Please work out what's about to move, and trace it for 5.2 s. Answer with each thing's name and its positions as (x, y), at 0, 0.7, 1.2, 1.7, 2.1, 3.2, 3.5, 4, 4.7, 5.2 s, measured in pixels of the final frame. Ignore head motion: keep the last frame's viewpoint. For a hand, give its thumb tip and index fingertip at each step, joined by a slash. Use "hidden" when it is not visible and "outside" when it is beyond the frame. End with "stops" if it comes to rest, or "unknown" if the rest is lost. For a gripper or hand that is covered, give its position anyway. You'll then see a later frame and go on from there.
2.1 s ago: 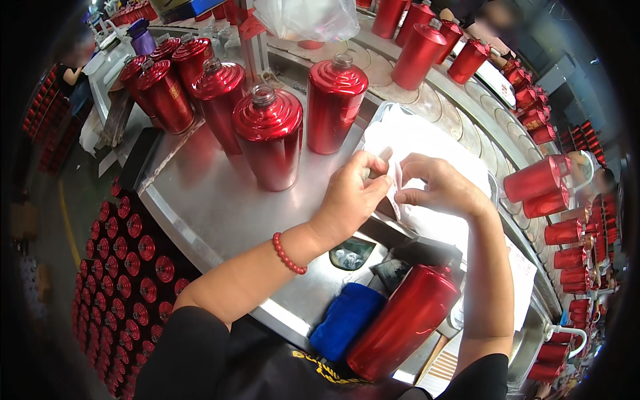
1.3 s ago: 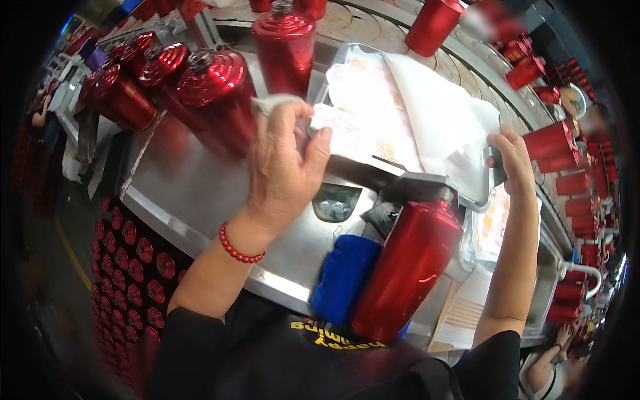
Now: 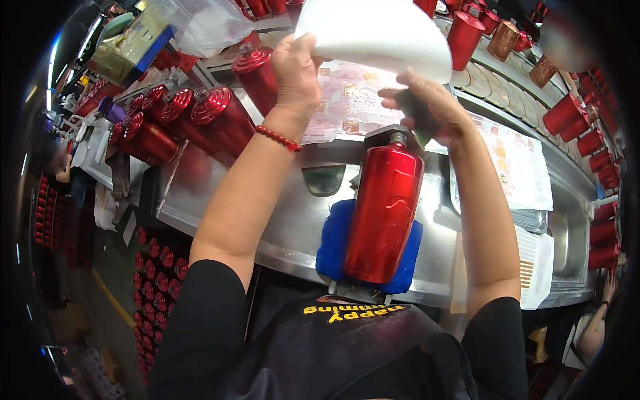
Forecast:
red glossy bottle: (384, 212) (384, 212) (384, 212) (384, 212) (384, 212) (395, 214) stops
white paper sheet: (372, 32) (570, 335) (477, 340) hidden hidden hidden hidden hidden hidden hidden
dark green scraper: (418, 115) (536, 358) (521, 339) hidden hidden hidden hidden hidden hidden hidden
translucent pink decal film: hidden hidden hidden hidden hidden (480, 154) (478, 242) (424, 295) (395, 225) (391, 225)
left hand: (310, 33)/(317, 30) (380, 169)/(407, 129) (378, 256)/(379, 212) (348, 255)/(346, 216) (343, 244)/(345, 214) (376, 274)/(370, 210) (376, 269)/(362, 201) (380, 279)/(383, 203) (383, 248)/(394, 198) (385, 249)/(397, 187)
right hand: (404, 67)/(391, 80) (557, 352)/(569, 331) (536, 331)/(543, 320) (442, 100)/(423, 91) (462, 109)/(446, 99) (513, 135)/(523, 139) (523, 228)/(534, 232) (474, 271)/(491, 270) (436, 183)/(437, 172) (405, 229)/(412, 188)

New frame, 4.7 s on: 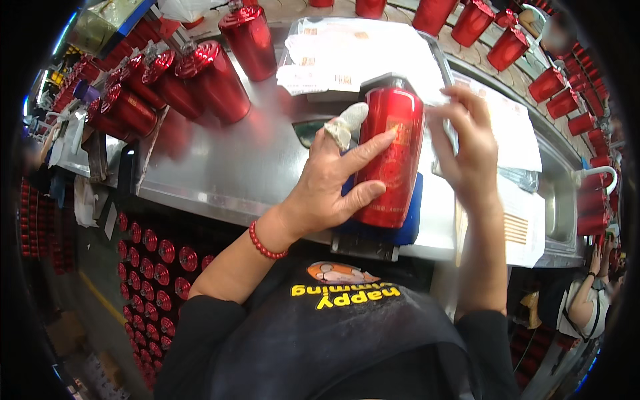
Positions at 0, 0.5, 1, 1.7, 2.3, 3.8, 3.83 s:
right hand: (431, 124)/(432, 113) (402, 173)/(408, 130) (400, 183)/(406, 135) (395, 188)/(403, 140) (396, 196)/(405, 139) (401, 221)/(399, 217) (401, 222)/(399, 218)

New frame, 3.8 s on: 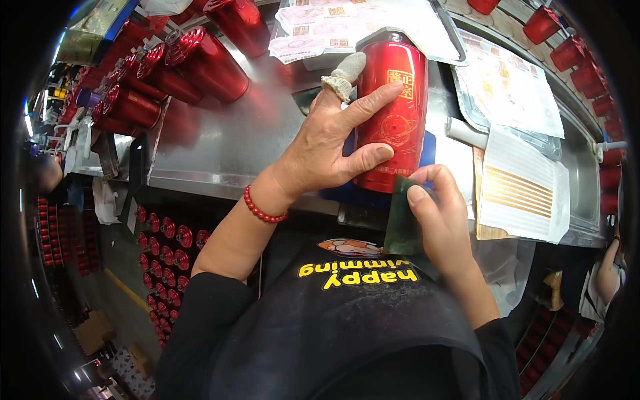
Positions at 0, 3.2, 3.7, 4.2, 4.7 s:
dark green scraper: (402, 216) (433, 117) (423, 165) (416, 127) (425, 114)
dark green scraper: (304, 101) (365, 105) (339, 141) (372, 114) (362, 95)
left hand: (394, 159)/(400, 91) (357, 87)/(360, 82) (340, 131)/(334, 114) (363, 109)/(357, 95) (359, 91)/(356, 80)
right hand: (412, 189)/(411, 185) (429, 97)/(431, 94) (427, 151)/(433, 127) (420, 111)/(425, 89) (426, 95)/(428, 83)

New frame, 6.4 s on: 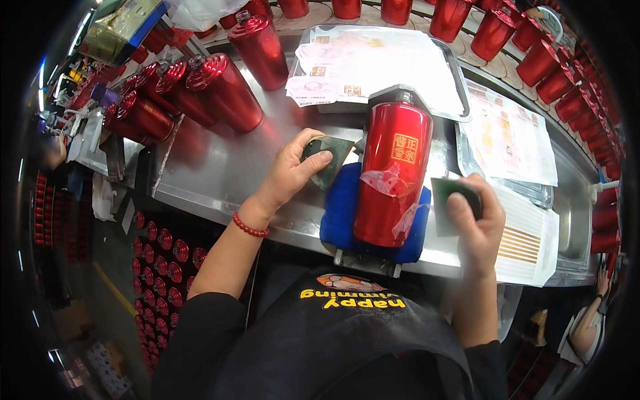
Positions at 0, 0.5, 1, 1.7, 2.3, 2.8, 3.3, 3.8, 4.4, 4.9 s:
red glossy bottle: (393, 173) (393, 173) (393, 173) (393, 173) (401, 158) (395, 172) stops
dark green scraper: (452, 204) (447, 213) (449, 179) (455, 185) (443, 196) (451, 203) (492, 292) hidden hidden (529, 316)
dark green scraper: (328, 160) (322, 165) (298, 162) stops
translucent pink decal film: (388, 184) (388, 184) (388, 184) (416, 163) (418, 211) (406, 199) (502, 280) (510, 313) (510, 333) (548, 302)
left hand: (331, 154)/(332, 146) (327, 156)/(326, 141) (360, 184)/(368, 149) (407, 162)/(405, 155) (404, 224)/(426, 183) (402, 193)/(410, 185) (469, 290)/(518, 271) (457, 297)/(490, 280) (454, 302)/(481, 288) (460, 309)/(464, 305)
right hand: (445, 199)/(447, 190) (450, 196)/(445, 187) (455, 165)/(448, 155) (466, 166)/(457, 155) (456, 176)/(449, 165) (469, 188)/(457, 170) (508, 274)/(505, 268) (513, 313)/(514, 316) (519, 336)/(517, 336) (544, 314)/(541, 305)

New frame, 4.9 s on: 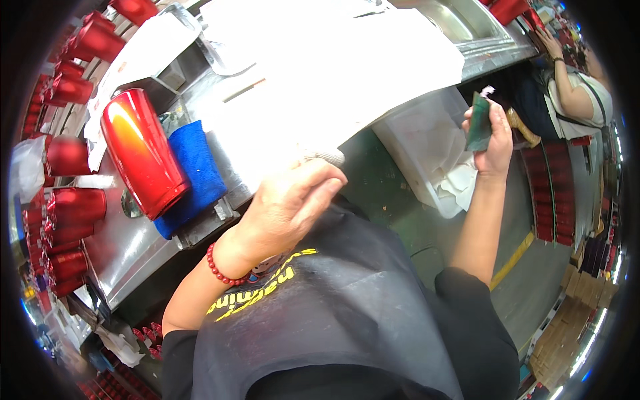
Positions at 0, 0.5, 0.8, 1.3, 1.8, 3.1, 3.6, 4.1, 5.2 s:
dark green scraper: (479, 123) (419, 153) (394, 145) hidden hidden hidden hidden (76, 32) hidden
translucent pink decal film: (487, 92) (410, 119) (364, 123) (397, 119) hidden hidden hidden hidden hidden
translucent pink decal film: hidden hidden hidden hidden hidden (157, 49) (120, 43) (107, 123) (176, 107)
left hand: (333, 188)/(337, 180) (382, 146)/(385, 119) (347, 125)/(347, 124) (382, 144)/(385, 134) (267, 203)/(258, 165) (200, 207)/(165, 177) (205, 198)/(135, 163) (199, 193)/(129, 158) (159, 216)/(153, 191)
right hand: (495, 107)/(481, 101) (423, 121)/(418, 114) (398, 131)/(385, 115) (403, 133)/(405, 128) (502, 155)/(504, 148) (140, 48)/(141, 39) (111, 47)/(112, 37) (87, 66)/(83, 58) (169, 77)/(184, 58)

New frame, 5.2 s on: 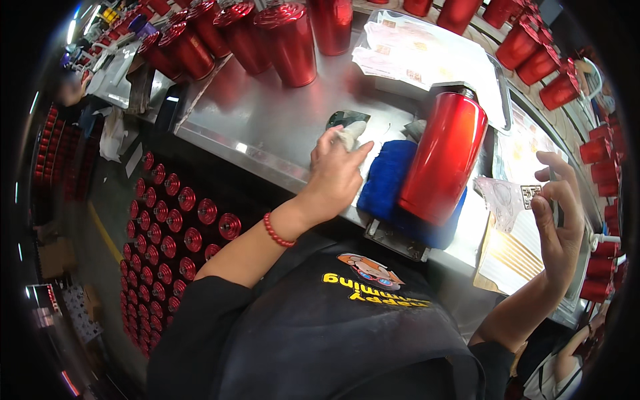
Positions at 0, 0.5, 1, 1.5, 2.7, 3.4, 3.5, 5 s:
dark green scraper: hidden hidden (556, 208) (563, 193) hidden hidden hidden (440, 251)
translucent pink decal film: (504, 199) (504, 197) (511, 215) (497, 223) (446, 171) stops
left hand: (357, 171)/(376, 152) (359, 165)/(376, 164) (367, 151)/(400, 154) (378, 143)/(389, 146) (440, 187)/(456, 145) (443, 189)/(452, 135) (442, 190)/(452, 136) (432, 197)/(454, 141)
right hand: (529, 197)/(538, 202) (524, 198)/(537, 199) (525, 216)/(537, 215) (534, 213)/(543, 207) (449, 182)/(462, 144) (450, 182)/(468, 138) (450, 185)/(468, 140) (453, 233)/(450, 222)

